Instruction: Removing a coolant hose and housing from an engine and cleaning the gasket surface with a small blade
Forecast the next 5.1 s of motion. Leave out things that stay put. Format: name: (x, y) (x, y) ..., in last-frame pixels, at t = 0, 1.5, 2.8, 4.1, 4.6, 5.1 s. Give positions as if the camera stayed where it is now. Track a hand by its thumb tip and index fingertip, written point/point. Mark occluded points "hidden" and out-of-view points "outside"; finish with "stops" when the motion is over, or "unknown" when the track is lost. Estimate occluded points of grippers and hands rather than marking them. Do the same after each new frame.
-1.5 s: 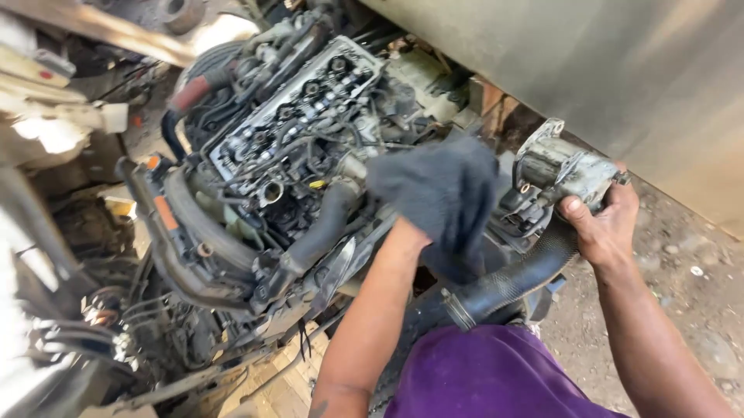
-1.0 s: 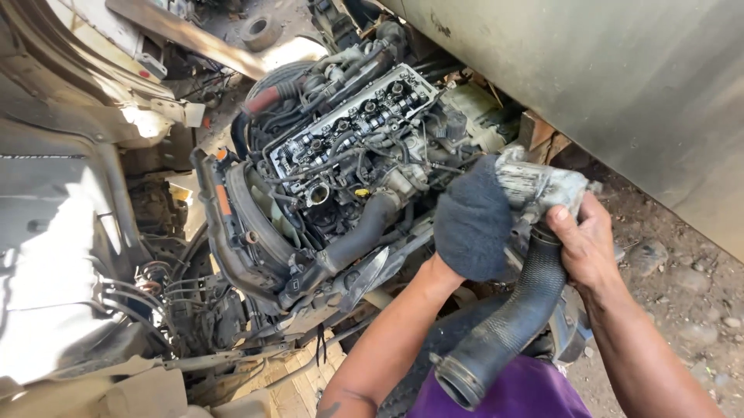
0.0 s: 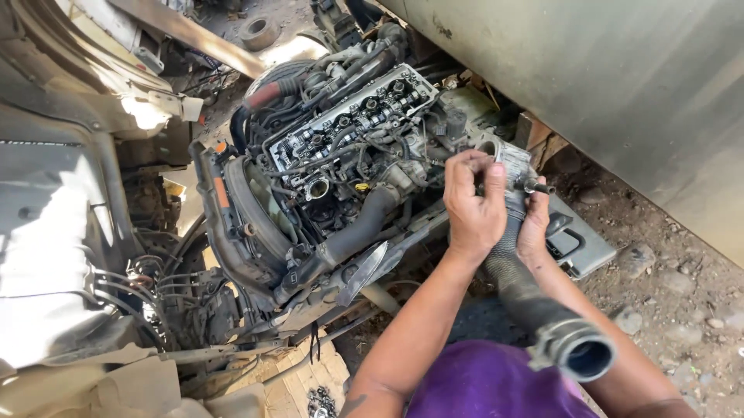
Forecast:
black coolant hose with metal housing: (507, 258) (512, 252) (508, 212) (521, 259) (530, 254) (559, 262)
dark grey rag: hidden (450, 231) (433, 150) (460, 136) (408, 269) (368, 246)
left hand: (486, 154)/(485, 161) (420, 193)/(418, 183) (422, 159)/(430, 157) (490, 181)/(485, 158) (381, 241)/(385, 234) (350, 224)/(345, 217)
right hand: (544, 183)/(525, 181) (539, 175)/(496, 194) (498, 232)/(485, 178) (524, 156)/(491, 164) (554, 169)/(495, 179) (587, 185)/(535, 167)

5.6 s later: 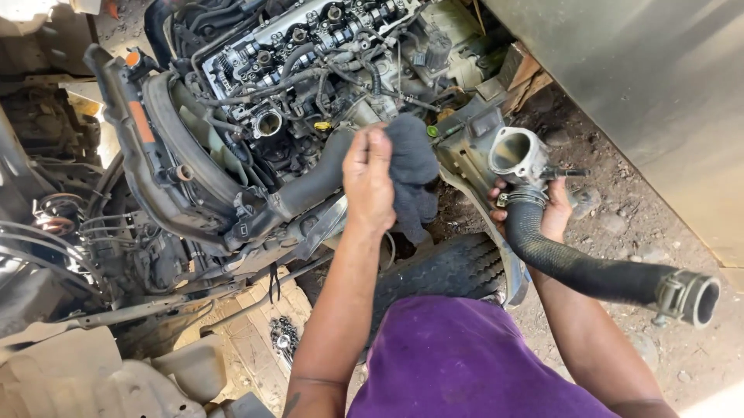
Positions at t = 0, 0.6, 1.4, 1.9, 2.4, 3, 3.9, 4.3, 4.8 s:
black coolant hose with metal housing: (531, 245) (493, 226) (508, 172) (496, 161) (503, 177) (673, 260) (634, 277) (620, 249) (650, 282)
dark grey rag: (410, 172) (430, 214) (467, 196) (470, 174) (407, 187) (409, 154) (499, 137) stops
steel knife blade: (322, 229) (322, 229) (322, 229) (322, 229) (322, 229) (322, 229) (322, 229) (334, 221) (368, 259)
left hand: (383, 133)/(395, 129) (422, 177)/(425, 177) (463, 176)/(459, 161) (468, 184)/(464, 155) (361, 146)/(350, 138) (405, 127)/(401, 104) (374, 196)/(368, 191) (333, 240)/(318, 234) (358, 279)/(350, 276)
right hand: (570, 169)/(515, 168) (522, 163)/(502, 167) (474, 196)/(529, 144) (488, 180)/(512, 147) (499, 171)/(532, 142) outside/(689, 234) (681, 255)/(652, 228) (676, 223)/(632, 193) (688, 279)/(666, 238)

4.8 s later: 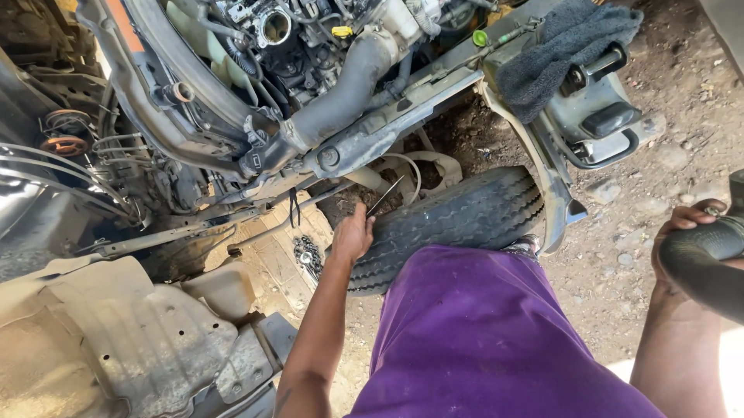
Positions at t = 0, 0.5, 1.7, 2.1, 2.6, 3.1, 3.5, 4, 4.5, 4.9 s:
black coolant hose with metal housing: (701, 255) (691, 283) (676, 290) (679, 274) (664, 249) (664, 245) (727, 261) (739, 295) outside (742, 283)
steel knife blade: (381, 200) (415, 195) (369, 220) (365, 183) (352, 224) (396, 237) (430, 186) (530, 69) (495, 139) (502, 134)
left hand: (370, 217)/(362, 213) (408, 211)/(408, 202) (360, 232)/(352, 228) (345, 209)/(354, 192) (351, 237)/(352, 237) (400, 254)/(413, 237) (426, 200)/(430, 182) (513, 94)/(524, 59) (457, 142)/(458, 139) (473, 133)/(477, 129)
right hand: outside/(740, 207) outside/(727, 219) outside/(704, 222) outside/(711, 214) outside/(693, 188) outside/(734, 141) outside outside outside outside

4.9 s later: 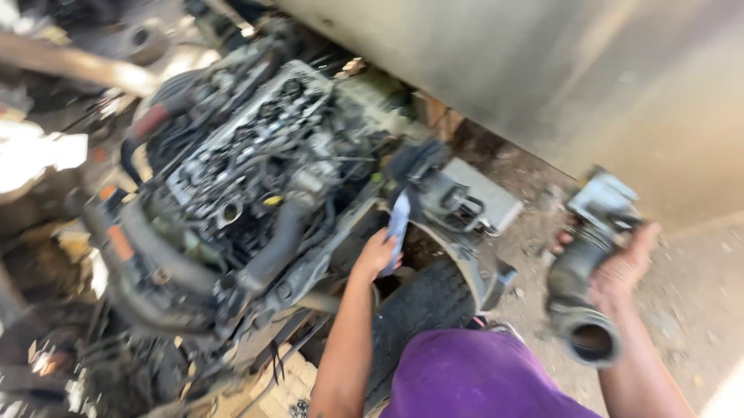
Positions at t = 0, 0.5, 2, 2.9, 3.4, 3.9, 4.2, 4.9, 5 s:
black coolant hose with metal housing: (579, 261) (496, 239) (352, 234) (374, 231) (374, 201) (382, 192) (382, 187) stops
steel knife blade: (398, 226) (355, 262) (312, 253) (295, 291) (285, 315) (291, 305) (300, 312) (305, 300) (303, 305)
left hand: (394, 237)/(398, 234) (353, 268)/(355, 268) (344, 235)/(337, 221) (361, 256)/(354, 242) (366, 241)/(371, 245) (372, 234)/(383, 226) (376, 242)/(384, 234) (383, 236)/(392, 234) (380, 233)/(390, 230)
right hand: (651, 212)/(594, 200) (516, 205)/(515, 178) (369, 276)/(391, 194) (441, 209)/(408, 195) (448, 203)/(423, 185) (462, 206)/(441, 187) (462, 198)/(446, 175) (455, 187)/(438, 170) (457, 195)/(435, 177)

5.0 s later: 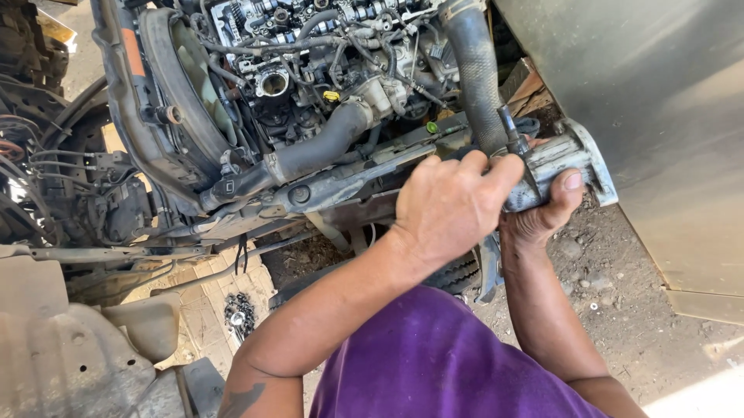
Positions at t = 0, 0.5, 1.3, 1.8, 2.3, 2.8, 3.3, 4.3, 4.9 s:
black coolant hose with metal housing: (486, 125) (507, 134) (485, 145) (484, 146) (491, 139) (483, 139) (494, 147) (502, 146) (518, 149)
steel knife blade: (366, 211) (375, 217) (369, 214) (365, 221) (363, 223) (359, 225) (366, 232) stops
left hand: (501, 177)/(507, 179) (506, 184)/(509, 182) (507, 189)/(511, 186) (498, 191)/(503, 190) (494, 196)/(495, 196) (492, 198)/(496, 195) (497, 191)/(499, 188) (497, 201)/(496, 192) (498, 196)/(495, 194)
right hand: (577, 177)/(552, 146) (595, 216)/(571, 163) (597, 210)/(564, 171) (591, 217)/(549, 176) (583, 218)/(545, 173) (571, 217)/(536, 176) (573, 217)/(543, 182) (555, 223)/(556, 185) (536, 230)/(561, 182)

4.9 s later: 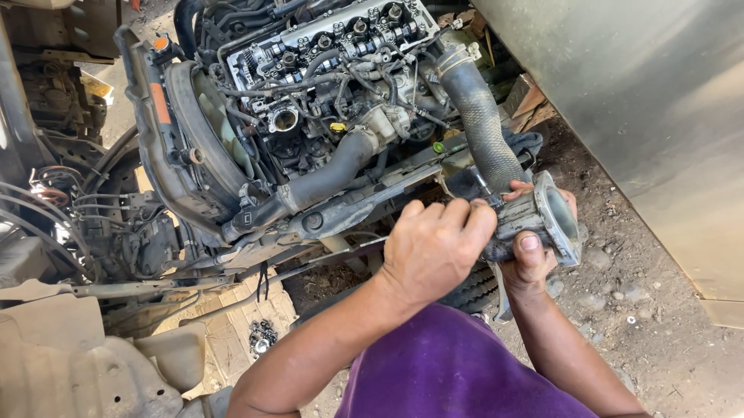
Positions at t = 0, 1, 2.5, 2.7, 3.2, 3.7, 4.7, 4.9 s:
black coolant hose with metal housing: (498, 160) (498, 159) (523, 149) (533, 148) (540, 154) (537, 152) (545, 155) (536, 152)
steel knife blade: (360, 248) (366, 264) hidden (482, 258) (368, 312) (367, 315) (370, 304) (373, 310)
left hand: (479, 206)/(476, 204) (490, 235)/(496, 233) (489, 249)/(504, 248) (496, 268)/(509, 242) (476, 257)/(472, 236) (473, 259)/(472, 235) (483, 257)/(482, 242) (484, 262)/(483, 249)
right hand: (521, 235)/(541, 189) (560, 280)/(533, 199) (568, 274)/(558, 196) (560, 282)/(569, 199) (523, 300)/(563, 212) (532, 312)/(568, 211) (526, 271)/(572, 217) (533, 310)/(570, 215)

